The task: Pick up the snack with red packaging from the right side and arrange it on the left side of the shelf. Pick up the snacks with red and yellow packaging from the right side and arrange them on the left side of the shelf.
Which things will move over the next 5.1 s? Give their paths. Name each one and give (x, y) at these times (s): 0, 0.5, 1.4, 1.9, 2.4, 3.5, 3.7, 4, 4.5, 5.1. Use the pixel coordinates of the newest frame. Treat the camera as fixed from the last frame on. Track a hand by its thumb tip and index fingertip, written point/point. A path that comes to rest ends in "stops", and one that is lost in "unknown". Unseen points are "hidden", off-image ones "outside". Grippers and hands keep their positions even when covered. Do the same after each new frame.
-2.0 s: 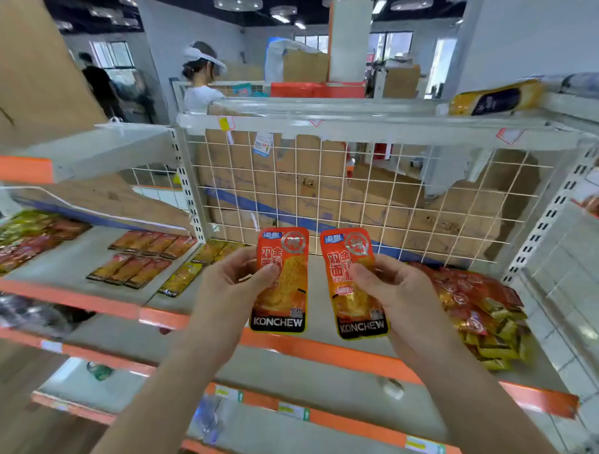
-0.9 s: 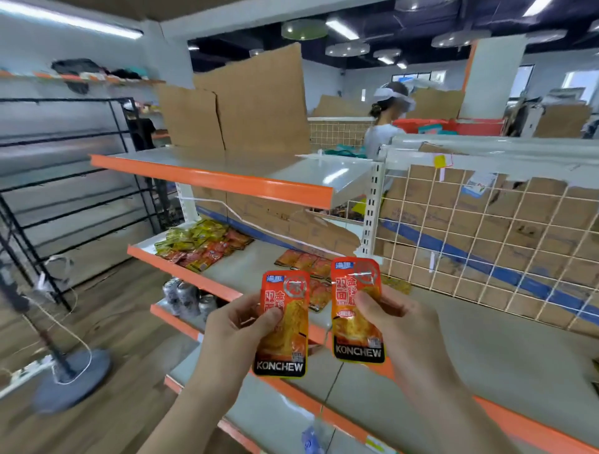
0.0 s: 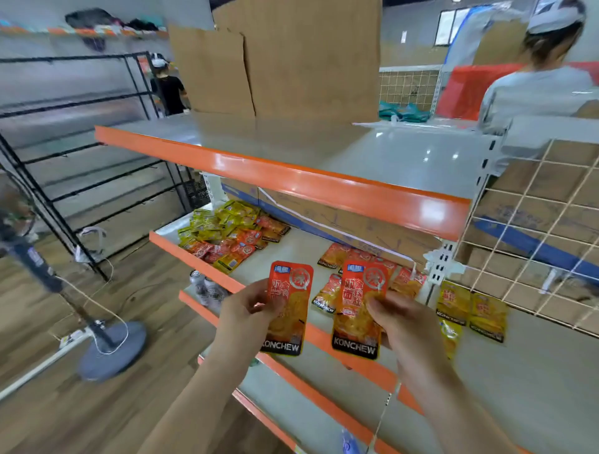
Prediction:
red KONCHEW snack packet: (286, 308) (281, 287) (277, 266) (280, 270) (292, 252) (316, 248) (316, 248) (316, 248) (316, 248) hidden
red KONCHEW snack packet: (359, 309) (333, 287) (311, 278) (308, 281) (312, 279) (312, 279) (312, 279) (312, 279) (312, 279) hidden
left hand: (279, 301)/(284, 282) (274, 279)/(280, 267) (272, 257)/(276, 251) (276, 262)/(279, 256) (290, 247)/(295, 241) (310, 281)/(319, 266) (309, 282)/(317, 267) (321, 285)/(328, 270) (453, 369)/(453, 339) outside
right hand: (358, 296)/(364, 305) (339, 280)/(341, 293) (319, 273)/(326, 260) (312, 275)/(320, 275) (319, 302)/(308, 297) (317, 301)/(312, 286) (315, 287)/(321, 275) (332, 289)/(342, 279) (503, 402)/(488, 404) outside

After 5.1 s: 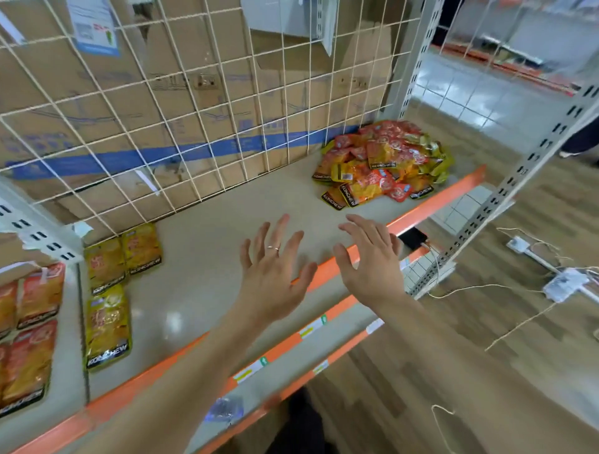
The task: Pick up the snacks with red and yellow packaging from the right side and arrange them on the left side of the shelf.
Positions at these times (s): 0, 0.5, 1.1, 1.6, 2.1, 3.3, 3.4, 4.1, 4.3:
red KONCHEW snack packet: hidden hidden hidden hidden hidden (357, 131) (356, 132) (368, 138) (355, 148)
red KONCHEW snack packet: hidden hidden hidden hidden hidden (404, 118) (402, 119) (414, 96) (394, 114)
left hand: (312, 263)/(299, 238) (335, 209)/(326, 185) (369, 168)/(350, 157) (384, 166)/(363, 149) (396, 151)/(375, 135) (397, 148)/(364, 138) (396, 151)/(366, 138) (378, 108)/(358, 127) (359, 127)/(351, 139)
right hand: (338, 244)/(340, 230) (357, 205)/(354, 183) (375, 167)/(368, 152) (399, 154)/(390, 139) (411, 137)/(406, 123) (406, 126)/(403, 132) (400, 128)/(401, 135) (428, 85)/(422, 89) (402, 103)/(401, 104)

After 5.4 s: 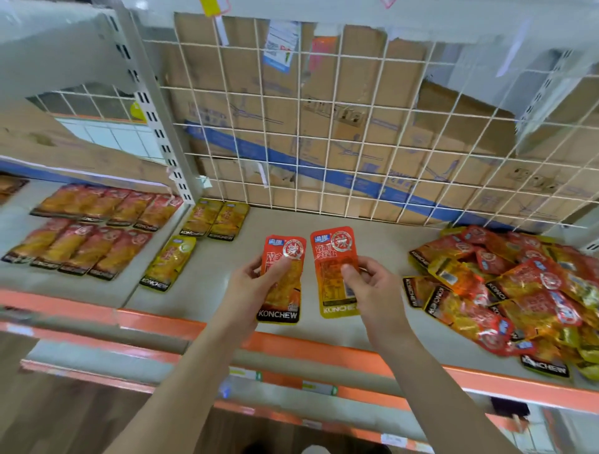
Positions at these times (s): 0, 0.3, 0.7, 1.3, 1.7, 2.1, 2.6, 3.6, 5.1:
red KONCHEW snack packet: (282, 279) (233, 279) (199, 286) (180, 306) (138, 296) (24, 298) outside outside outside
red KONCHEW snack packet: (336, 271) (277, 279) (234, 290) (229, 299) (172, 296) outside outside outside outside
left hand: (289, 263)/(288, 256) (242, 264)/(245, 254) (210, 268)/(214, 259) (181, 288)/(188, 279) (143, 282)/(147, 271) (38, 286)/(44, 273) outside outside outside
right hand: (343, 267)/(338, 265) (305, 273)/(298, 271) (273, 281)/(265, 281) (267, 276)/(251, 284) (251, 266)/(218, 271) (112, 291)/(70, 283) outside/(20, 287) (3, 247)/(6, 239) outside

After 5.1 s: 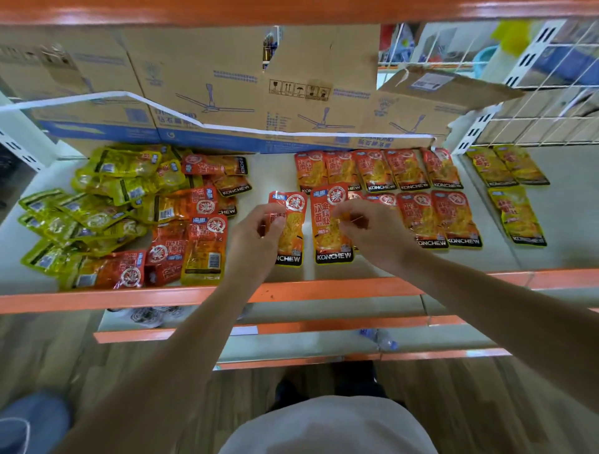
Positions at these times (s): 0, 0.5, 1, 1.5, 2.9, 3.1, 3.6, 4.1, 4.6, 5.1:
red KONCHEW snack packet: (288, 227) (282, 230) (274, 223) (278, 188) (285, 168) stops
red KONCHEW snack packet: (331, 223) (314, 221) (314, 225) (317, 220) stops
left hand: (278, 215)/(285, 206) (274, 221)/(280, 214) (277, 229)/(271, 207) (267, 190)/(268, 175) (286, 182)/(284, 172) (312, 201)/(308, 189) (346, 248)/(345, 227) stops
right hand: (343, 224)/(330, 214) (323, 220)/(319, 212) (314, 248)/(320, 222) (318, 248)/(322, 223) (317, 246)/(320, 219) (349, 229)/(350, 209) (390, 237)/(389, 211) stops

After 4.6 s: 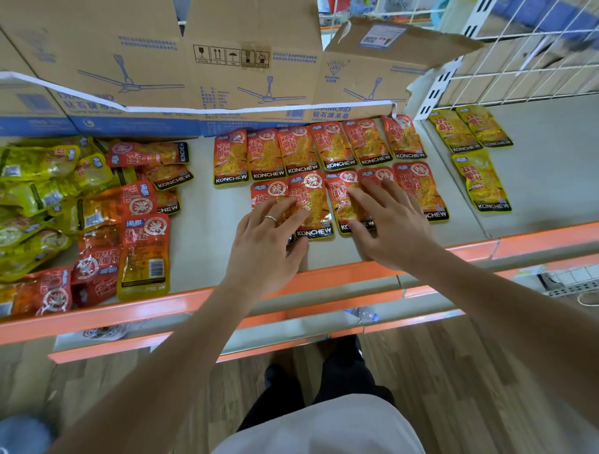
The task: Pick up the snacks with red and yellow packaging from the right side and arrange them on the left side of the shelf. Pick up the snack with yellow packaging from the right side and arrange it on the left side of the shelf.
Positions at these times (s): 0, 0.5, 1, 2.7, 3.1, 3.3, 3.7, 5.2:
yellow KONCHEW snack packet: hidden hidden hidden hidden (20, 227) (21, 231) (23, 238) (412, 290)
red KONCHEW snack packet: (116, 207) (116, 207) (116, 207) (116, 207) (116, 207) (108, 207) (89, 208) (519, 278)
left hand: (304, 235)/(302, 211) (305, 235)/(303, 211) (305, 232)/(297, 207) (63, 266)/(41, 243) (5, 259)/outside unknown
right hand: (351, 221)/(351, 189) (351, 220)/(352, 188) (355, 216)/(357, 184) (99, 235)/(105, 187) unknown

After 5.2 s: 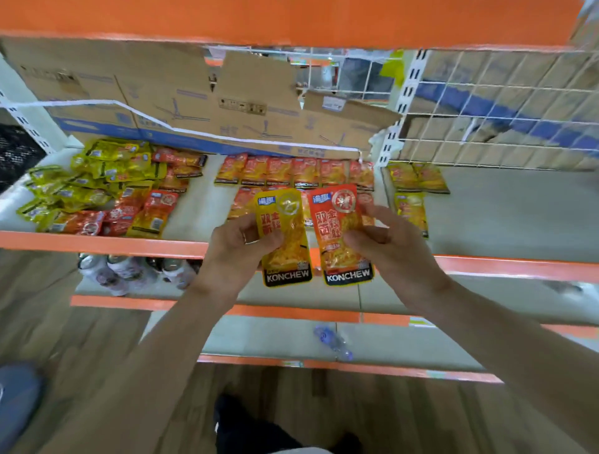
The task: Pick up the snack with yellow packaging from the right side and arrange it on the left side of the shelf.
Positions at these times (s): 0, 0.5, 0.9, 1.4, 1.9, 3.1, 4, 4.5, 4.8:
yellow KONCHEW snack packet: (283, 237) (364, 235) (405, 225) (454, 213) (446, 216) stops
red KONCHEW snack packet: (340, 234) (430, 237) (462, 233) (498, 215) (489, 214) (487, 213) (472, 215) (380, 217) (309, 215)
yellow KONCHEW snack packet: (412, 212) (412, 212) (412, 212) (412, 212) (395, 211) (414, 206) (417, 212) stops
left hand: (281, 236)/(282, 226) (368, 232)/(368, 233) (404, 221)/(410, 221) (453, 212)/(458, 211) (442, 212)/(427, 214) (450, 233)/(451, 219) (429, 213)/(411, 193) (330, 240)/(316, 210) (264, 246)/(254, 214)
right hand: (341, 235)/(345, 214) (432, 238)/(429, 229) (463, 234)/(463, 225) (499, 216)/(496, 211) (489, 216)/(492, 207) (486, 212)/(488, 205) (471, 216)/(474, 209) (379, 218)/(375, 212) (307, 212)/(305, 217)

